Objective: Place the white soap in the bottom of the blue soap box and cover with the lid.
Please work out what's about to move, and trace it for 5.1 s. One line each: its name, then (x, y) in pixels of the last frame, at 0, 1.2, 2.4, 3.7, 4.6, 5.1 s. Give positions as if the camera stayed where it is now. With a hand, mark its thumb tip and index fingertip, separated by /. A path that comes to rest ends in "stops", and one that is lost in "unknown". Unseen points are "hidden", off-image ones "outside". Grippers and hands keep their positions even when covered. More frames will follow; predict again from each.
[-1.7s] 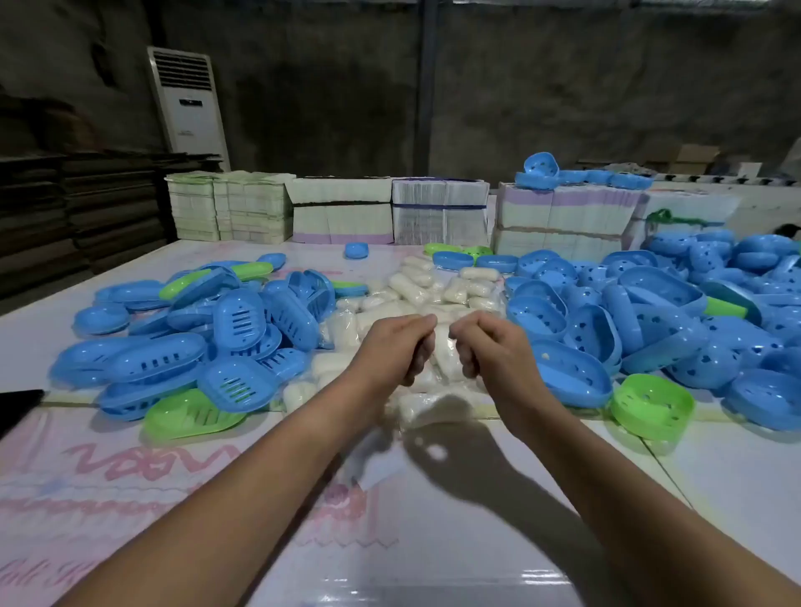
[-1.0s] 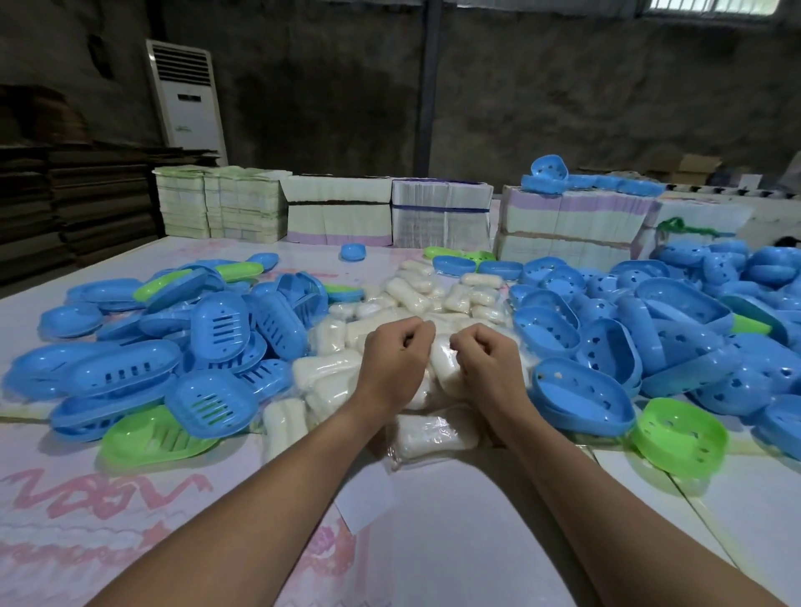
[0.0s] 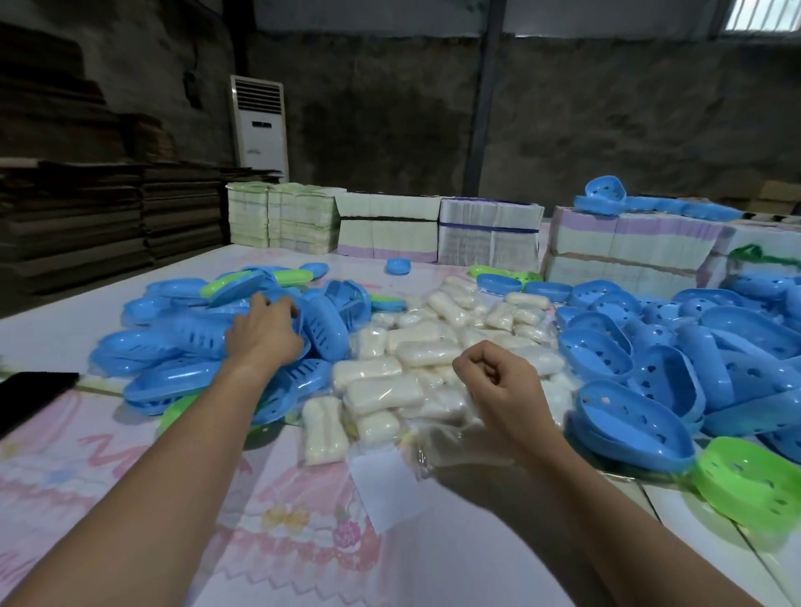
blue slotted soap box bottom: (273, 318) (488, 462) (488, 462) (491, 450) (500, 440) (524, 475)
wrapped white soap bar: (486, 378) (486, 378) hidden (500, 437) (495, 429) (523, 462)
left hand: (287, 339)/(289, 315) (472, 490)/(508, 460) (466, 489)/(501, 429) (472, 465)/(486, 398) (493, 459)/(496, 405) (513, 482)/(531, 434)
right hand: (458, 361)/(461, 378) (503, 356)/(500, 365) (475, 390)/(513, 351) (533, 436)/(502, 412) (514, 416)/(504, 392) (534, 390)/(522, 386)

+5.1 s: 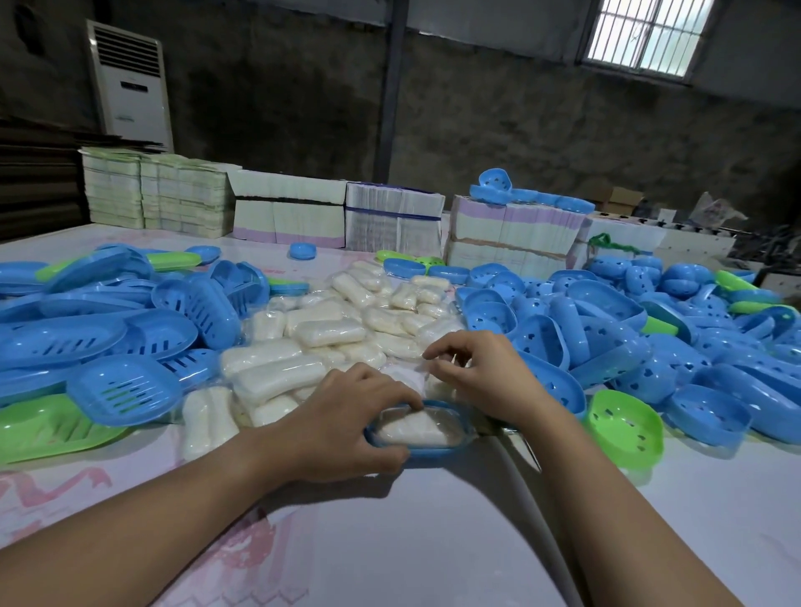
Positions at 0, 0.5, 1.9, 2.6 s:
blue slotted soap box bottom: (419, 437) (416, 424) (382, 367) (381, 358)
wrapped white soap bar: (421, 427) (421, 413) (376, 359) (370, 349)
blue perforated soap box lid: (551, 383) (568, 388) (394, 337) (387, 336)
left hand: (412, 448)/(429, 401) (406, 432)/(421, 393) (386, 393)/(369, 319) (383, 378)/(357, 314)
right hand: (432, 360)/(421, 357) (485, 368)/(466, 332) (417, 366)/(422, 340) (398, 365)/(407, 329)

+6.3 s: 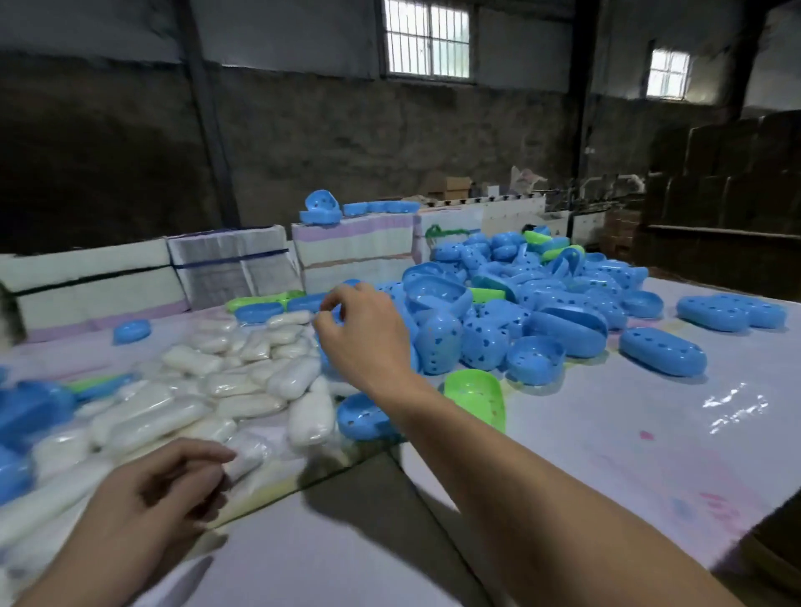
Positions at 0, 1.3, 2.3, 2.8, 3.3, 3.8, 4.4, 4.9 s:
blue slotted soap box bottom: hidden hidden (215, 519) (225, 524) (217, 501) (199, 507) (227, 509) (233, 515)
wrapped white soap bar: (312, 414) hidden (322, 399) (315, 406) (264, 391) (259, 441) (271, 470) (282, 475)

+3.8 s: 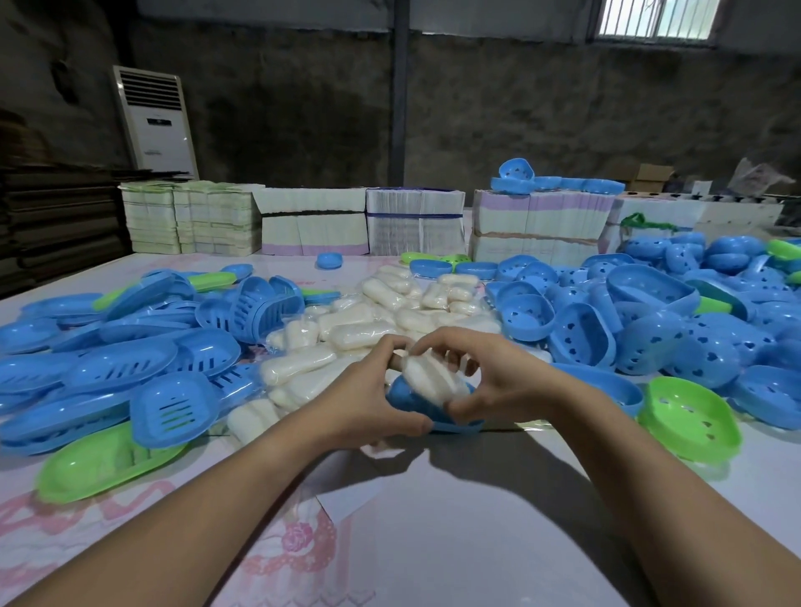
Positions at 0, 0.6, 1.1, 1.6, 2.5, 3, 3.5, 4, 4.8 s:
blue slotted soap box bottom: (432, 409) (443, 420) (449, 427) (453, 427) (420, 377) (416, 359) (416, 357) (412, 356) (420, 346)
wrapped white soap bar: (433, 379) (435, 407) (443, 415) (444, 416) (422, 373) hidden hidden hidden hidden
blue perforated soap box lid: (524, 310) (524, 310) (521, 307) (514, 313) (430, 346) (427, 342) (428, 338) (419, 342) (428, 331)
left hand: (431, 430)/(424, 355) (430, 437)/(427, 381) (434, 444)/(430, 399) (439, 448)/(436, 391) (413, 381)/(396, 335) (404, 338)/(401, 332) (416, 333)/(421, 315) (409, 327)/(417, 313) (412, 328)/(408, 294)
right hand: (446, 410)/(411, 355) (440, 416)/(412, 390) (512, 329)/(500, 298) (520, 311)/(510, 298) (435, 326)/(423, 312) (418, 362)/(409, 317) (414, 339)/(413, 313) (421, 333)/(404, 304) (406, 351)/(410, 292)

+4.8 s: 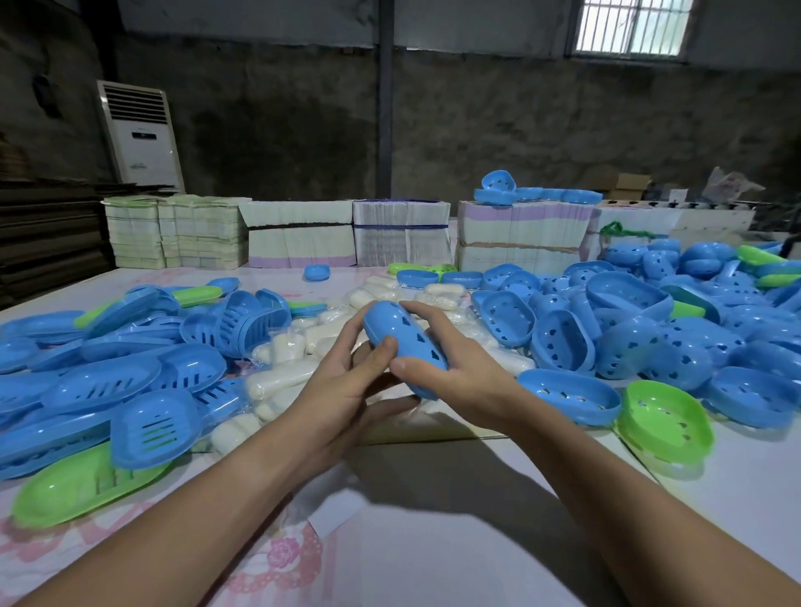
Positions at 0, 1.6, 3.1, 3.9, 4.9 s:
blue slotted soap box bottom: (400, 357) outside hidden hidden hidden
blue perforated soap box lid: (408, 343) outside hidden hidden hidden
blue slotted soap box bottom: (239, 324) hidden hidden (375, 365) (435, 440)
wrapped white soap bar: (508, 362) (508, 362) (508, 362) (508, 362) (484, 360)
left hand: (394, 340)/(391, 306) (383, 391)/(400, 381) (252, 330)/(260, 311) (341, 335)/(362, 330) (428, 465)/(446, 405)
right hand: (389, 362)/(393, 303) (633, 309)/(630, 301) (389, 382)/(375, 376) (413, 341)/(407, 352) (485, 366)/(494, 362)

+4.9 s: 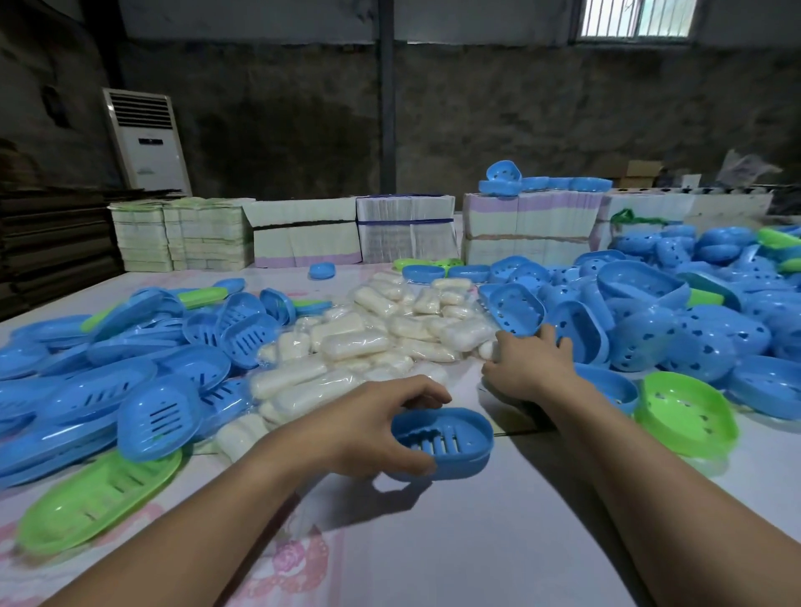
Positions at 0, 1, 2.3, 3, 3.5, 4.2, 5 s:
blue slotted soap box bottom: (442, 439) (419, 375) (404, 360) (397, 362) (396, 363) (399, 365) (401, 368)
wrapped white soap bar: (493, 354) (437, 332) (408, 343) (403, 352) (401, 353) (405, 356) (409, 364)
blue perforated soap box lid: (601, 388) (601, 388) (601, 388) (563, 398) (484, 326) (410, 322) (414, 340)
left hand: (436, 464)/(454, 402) (425, 404)/(399, 326) (395, 342)/(410, 327) (382, 332)/(402, 331) (374, 326)/(405, 333) (376, 328)/(412, 334) (385, 331)/(406, 326)
right hand: (494, 361)/(504, 356) (431, 337)/(433, 276) (406, 349)/(394, 325) (508, 385)/(513, 368) (480, 296)/(472, 277) (423, 327)/(419, 324) (410, 343)/(404, 310)

